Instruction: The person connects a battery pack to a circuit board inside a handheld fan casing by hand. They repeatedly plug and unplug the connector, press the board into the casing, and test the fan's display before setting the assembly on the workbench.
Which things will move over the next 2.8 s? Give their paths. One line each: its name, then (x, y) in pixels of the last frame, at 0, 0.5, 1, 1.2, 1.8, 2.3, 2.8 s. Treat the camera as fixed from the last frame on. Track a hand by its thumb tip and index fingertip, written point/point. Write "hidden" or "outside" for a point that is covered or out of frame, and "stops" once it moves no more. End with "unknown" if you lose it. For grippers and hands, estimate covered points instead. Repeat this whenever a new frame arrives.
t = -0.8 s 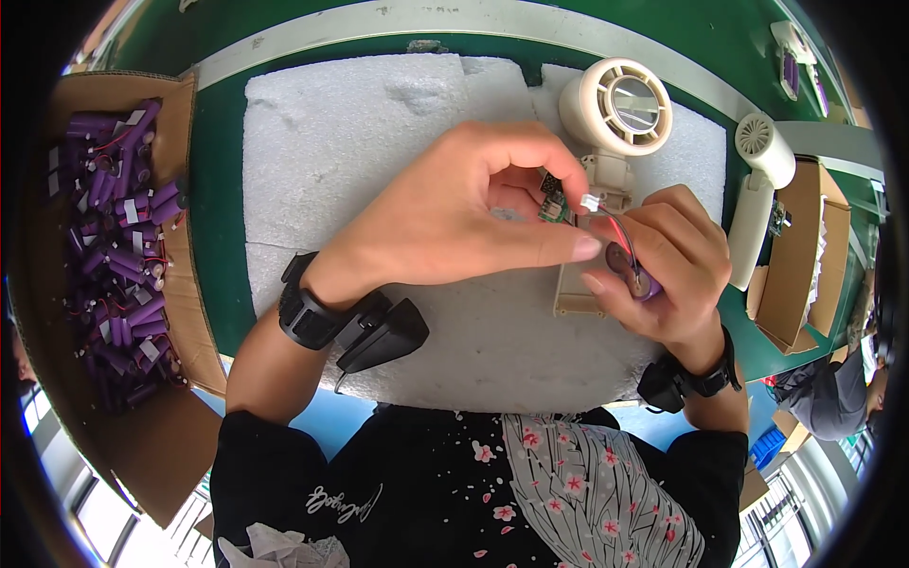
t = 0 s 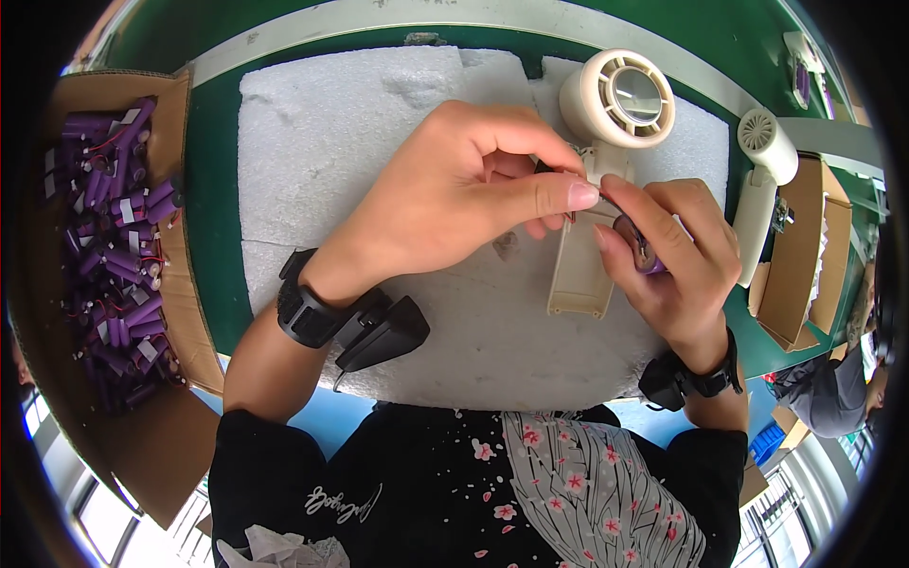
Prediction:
purple battery pack with wires: (649, 251) (656, 250) (667, 243) (663, 244) (663, 250) (659, 256) (650, 271)
small green circuit board: (556, 190) (556, 186) (560, 182) (563, 181) (571, 181) (569, 180) (590, 182)
left hand: (575, 201)/(580, 190) (574, 216)/(588, 200) (560, 225)/(597, 185) (561, 219)/(605, 172) (560, 227)/(582, 169) (565, 229)/(582, 168) (552, 209)/(607, 163)
right hand: (604, 229)/(612, 191) (596, 224)/(604, 203) (601, 226)/(605, 206) (598, 224)/(603, 204) (605, 219)/(611, 207) (607, 223)/(615, 209) (591, 240)/(600, 222)

